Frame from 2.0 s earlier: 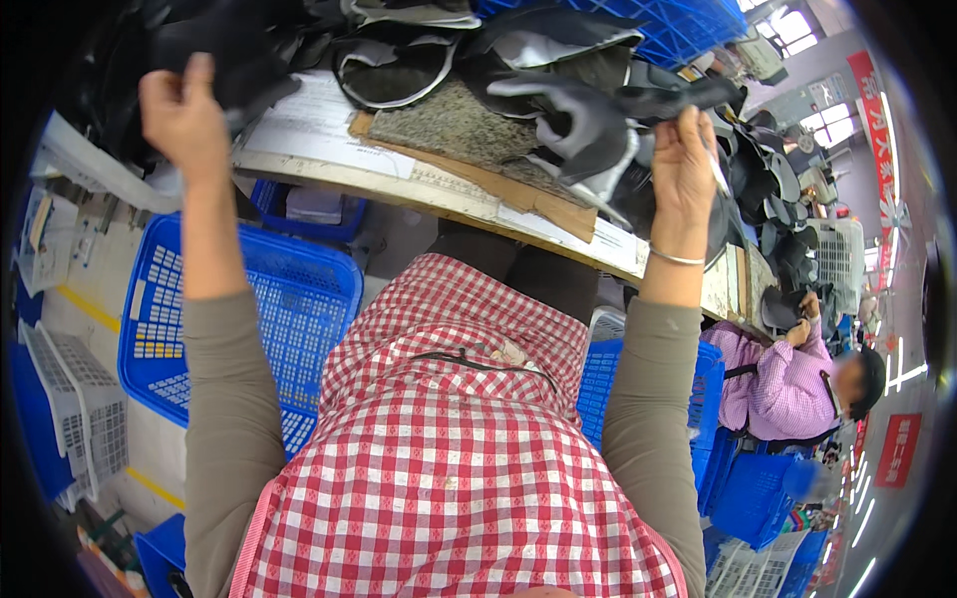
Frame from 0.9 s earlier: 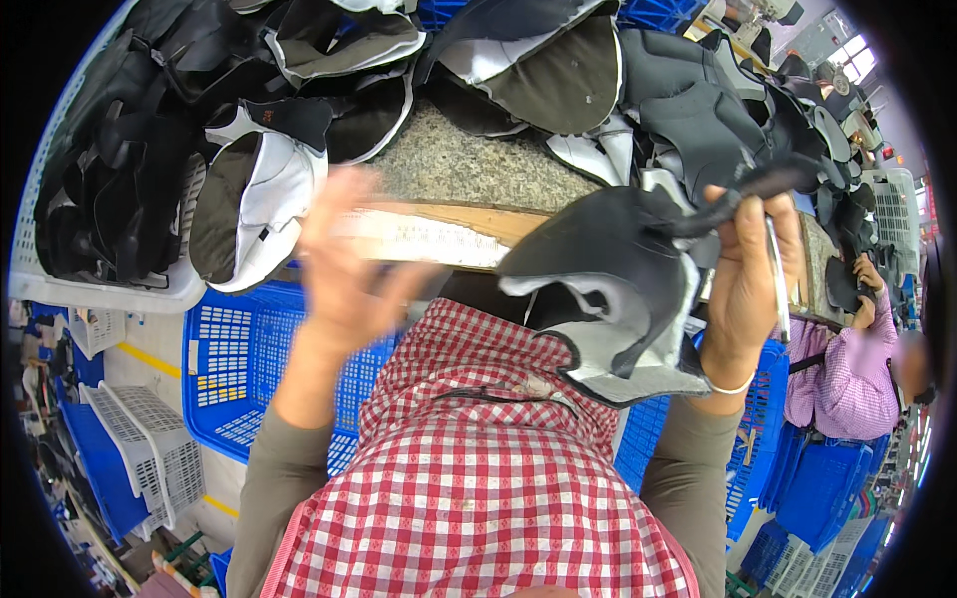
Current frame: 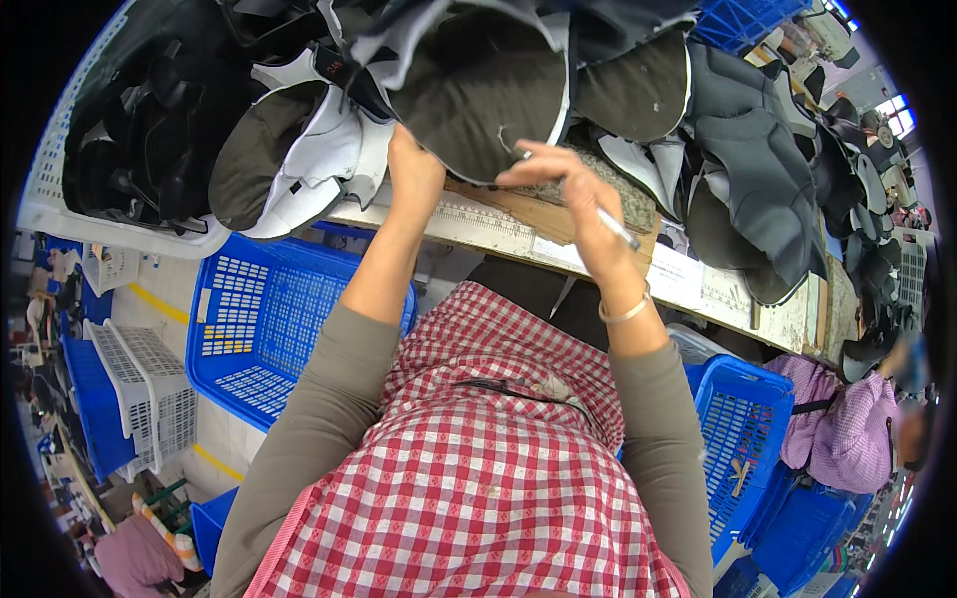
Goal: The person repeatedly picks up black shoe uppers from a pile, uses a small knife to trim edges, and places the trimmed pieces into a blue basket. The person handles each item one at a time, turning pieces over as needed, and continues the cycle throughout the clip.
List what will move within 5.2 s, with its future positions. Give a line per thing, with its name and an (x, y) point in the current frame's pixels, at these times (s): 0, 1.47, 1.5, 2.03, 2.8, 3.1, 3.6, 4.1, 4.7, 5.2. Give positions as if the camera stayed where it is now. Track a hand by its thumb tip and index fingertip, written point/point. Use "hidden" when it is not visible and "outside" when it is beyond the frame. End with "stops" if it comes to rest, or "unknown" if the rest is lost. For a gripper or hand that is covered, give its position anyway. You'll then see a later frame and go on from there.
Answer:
silver pen: (598, 214) (572, 171) (574, 171) (608, 201) hidden hidden (721, 222) (643, 241) (616, 203) (634, 195)
black shoe upper: (476, 75) (493, 112) (493, 112) (522, 104) (838, 109) (774, 122) (780, 140) stops
white and grey shoe upper: (299, 149) (299, 149) (299, 149) (299, 149) (299, 149) (299, 149) (314, 153) (521, 143) (507, 145) (515, 137)
left hand: (445, 128)/(433, 115) (507, 122)/(510, 95) (508, 122)/(511, 94) (489, 155)/(493, 120) (655, 90)/(675, 48) (699, 176)/(737, 153) (311, 169)/(289, 173) (539, 147)/(507, 119) (531, 156)/(516, 137) (550, 129)/(524, 126)
right hand: (582, 178)/(526, 175) (520, 161)/(525, 153) (520, 161)/(525, 153) (560, 174)/(556, 157) (871, 174)/(859, 154) (846, 126)/(834, 114) (701, 171)/(677, 162) (602, 205)/(584, 200) (579, 175)/(582, 176) (579, 178)/(595, 193)

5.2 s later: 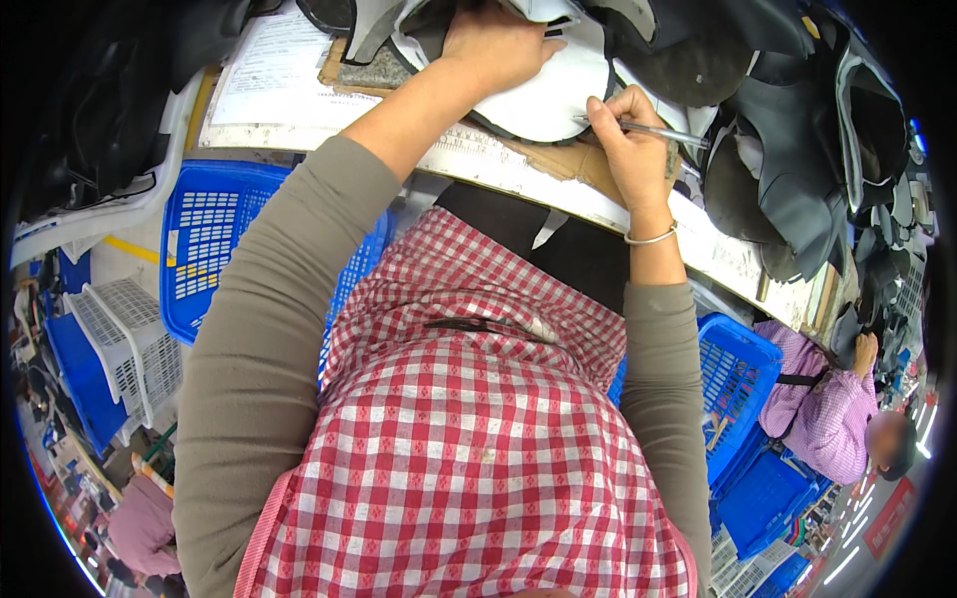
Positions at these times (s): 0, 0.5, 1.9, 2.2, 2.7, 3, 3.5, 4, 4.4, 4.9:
silver pen: (646, 129) (630, 128) (732, 272) (688, 252) (480, 95) (561, 110) (400, 153) (513, 50) (580, 112) (519, 76)
white and grey shoe upper: (508, 52) (502, 53) (768, 23) stops
black shoe upper: hidden hidden (84, 111) (84, 111) (214, 58) (211, 156) (162, 224) outside (365, 11) outside
left hand: (551, 48)/(521, 43) (545, 49)/(521, 40) outside (141, 104)/(100, 122) (173, 40)/(199, 34) (142, 99)/(165, 91) (115, 108)/(141, 65) (422, 70)/(416, 4) (447, 107)/(430, 64) (435, 55)/(423, 36)
right hand: (582, 102)/(600, 121) (577, 103)/(591, 121) (727, 226)/(703, 208) (689, 217)/(650, 198) (450, 123)/(475, 1) (508, 98)/outside (390, 152)/(318, 124) (472, 28)/(467, 29) (526, 66)/(501, 57) (466, 68)/(487, 75)

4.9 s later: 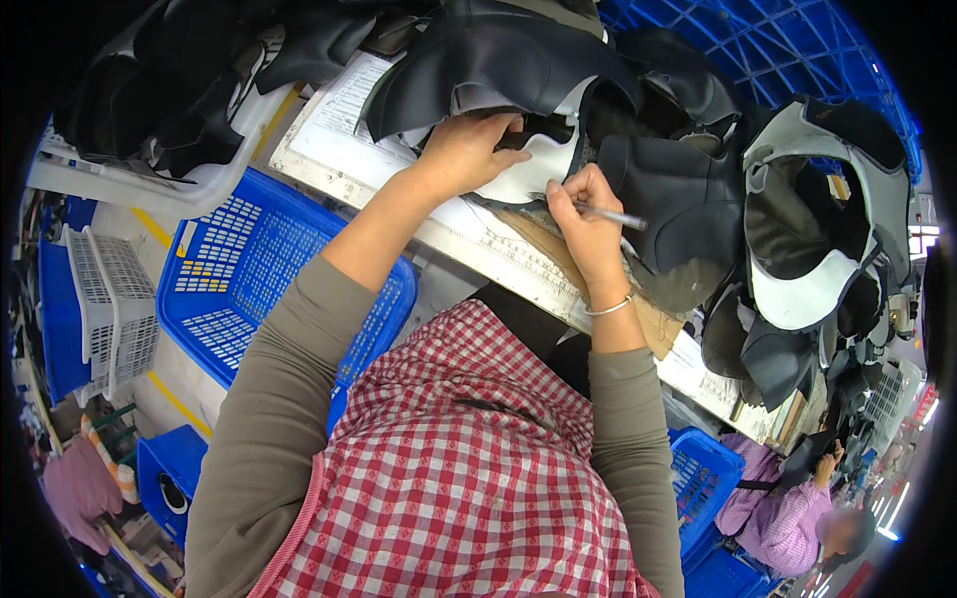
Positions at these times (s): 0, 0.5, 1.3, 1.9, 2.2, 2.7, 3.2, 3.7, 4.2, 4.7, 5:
silver pen: (595, 211) (597, 205) (642, 357) (648, 201) (640, 249) (570, 265) (584, 245) (596, 227) (572, 188) (579, 190) (612, 246)
black shoe upper: (501, 90) (493, 94) (530, 93) (667, 79) (648, 96) stops
black shoe upper: (317, 45) (317, 45) (317, 45) (317, 45) (311, 39) (312, 147) (453, 123) (466, 90) (462, 97) stops
left hand: (517, 154)/(511, 127) (527, 167)/(516, 138) (404, 53)/(464, 34) (560, 85)/(552, 103) (281, 33)/(256, 32) (389, 112)/(371, 90) (520, 57)/(535, 27) (505, 175)/(503, 144) (511, 147)/(500, 144) (510, 151)/(501, 140) (378, 80)/(458, 66)
right hand: (550, 186)/(567, 199) (551, 179)/(568, 197) (601, 329)/(590, 310) (612, 175)/(638, 141) (613, 202)/(629, 187) (534, 243)/(549, 212) (518, 148)/(553, 132) (557, 176)/(551, 161) (530, 167)/(549, 185) (533, 168)/(552, 186) (563, 210)/(575, 231)

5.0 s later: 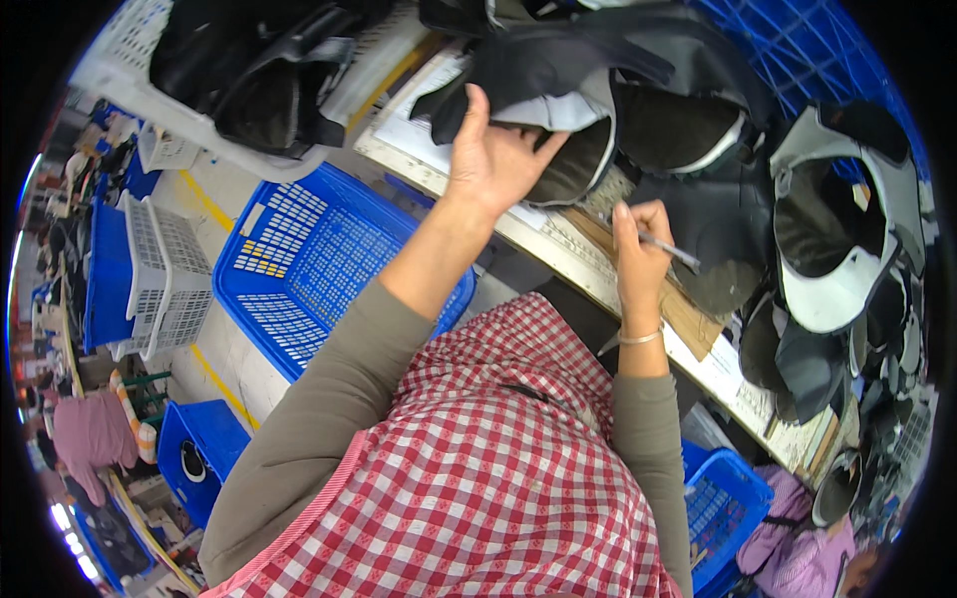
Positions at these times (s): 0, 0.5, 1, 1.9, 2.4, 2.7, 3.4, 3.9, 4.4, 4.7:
silver pen: (658, 242) (661, 258) (644, 259) (572, 207) (649, 187) (693, 262) (648, 200) (645, 196) (670, 220) (667, 223)
black shoe upper: (538, 102) outside (508, 48) (508, 48) hidden hidden hidden hidden hidden hidden
black shoe upper: (281, 97) (281, 97) (288, 104) (397, 151) (541, 85) (539, 97) (535, 106) (531, 106) (544, 103) (544, 103)
white plastic basket: (239, 75) (239, 75) (239, 75) (239, 75) (239, 75) (239, 75) (239, 75) (239, 75) (239, 75) (236, 53)
left hand: (466, 81)/(530, 79) outside (267, 103)/(254, 75) (278, 144)/(309, 129) (575, 190)/(598, 128) (590, 184)/(587, 145) (574, 149)/(575, 145) (574, 150)/(576, 145) (363, 160)/(338, 127) (237, 128)/(202, 138)
right hand: (616, 208)/(626, 228) (628, 221)/(636, 240) (608, 221)/(597, 227) (520, 192)/(525, 123) (612, 162)/(601, 171) (662, 203)/(633, 198) (613, 174)/(621, 190) (609, 173)/(617, 191) (640, 192)/(652, 218) (637, 196)/(649, 222)

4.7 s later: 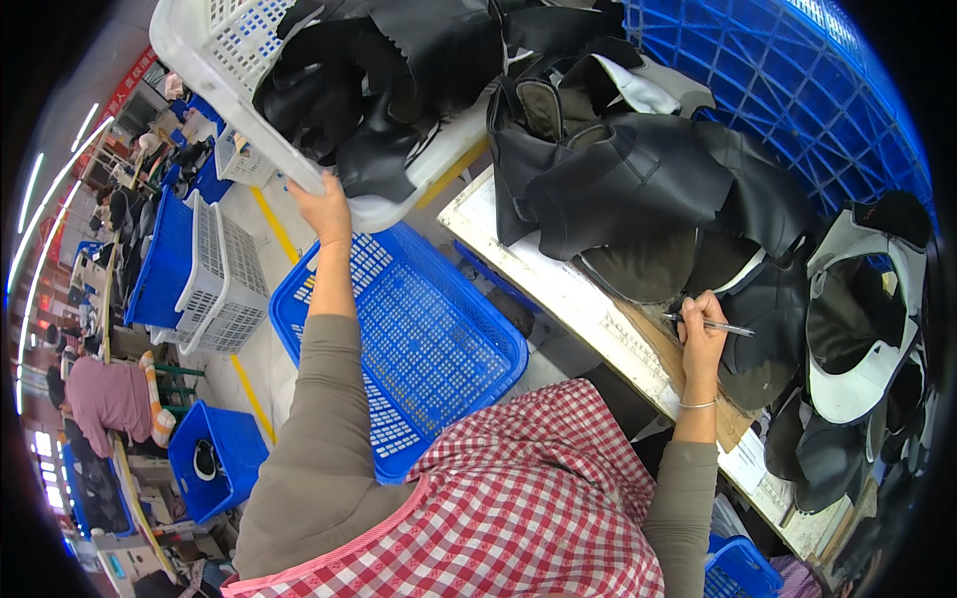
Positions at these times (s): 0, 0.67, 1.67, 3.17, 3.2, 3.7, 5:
silver pen: (712, 323) (709, 325) (682, 327) (704, 305) (702, 306) (688, 298) (733, 352)
black shoe upper: (441, 52) (430, 54) (677, 253) (611, 204) (609, 203) (601, 211) (620, 215)
left hand: (329, 171)/(293, 170) (430, 78)/(412, 75) (107, 357)/(156, 80) (646, 288)/(644, 259) (646, 286)/(644, 260) (639, 258)/(637, 243) (634, 256)/(630, 241)
right hand: (688, 296)/(696, 321) (684, 297)/(692, 319) (647, 309)/(671, 274) (684, 281)/(675, 282) (680, 282)/(676, 282) (664, 277)/(671, 293) (725, 350)/(716, 335)

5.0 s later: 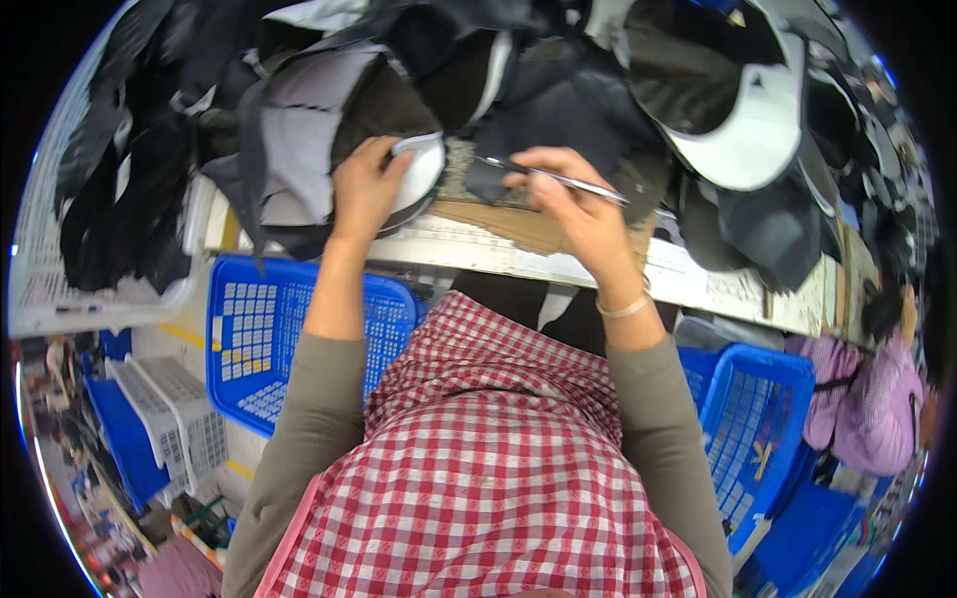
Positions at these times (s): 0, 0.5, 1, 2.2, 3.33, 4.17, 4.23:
silver pen: (556, 178) (665, 261) hidden hidden hidden hidden hidden
black shoe upper: (341, 138) (336, 138) (326, 145) (387, 168) (519, 367) (655, 334) (659, 331)
left hand: (408, 154)/(399, 143) (404, 154)/(393, 148) (387, 160)/(378, 150) (363, 155)/(321, 148) (491, 387)/(510, 336) (549, 353)/(592, 348) (560, 339)/(606, 336)
right hand: (541, 182)/(524, 173) (664, 271)/(661, 270) (629, 216)/(641, 199) (667, 225)/(666, 215) (598, 399)/(605, 342) (708, 422)/(681, 374) (705, 440)/(651, 399)

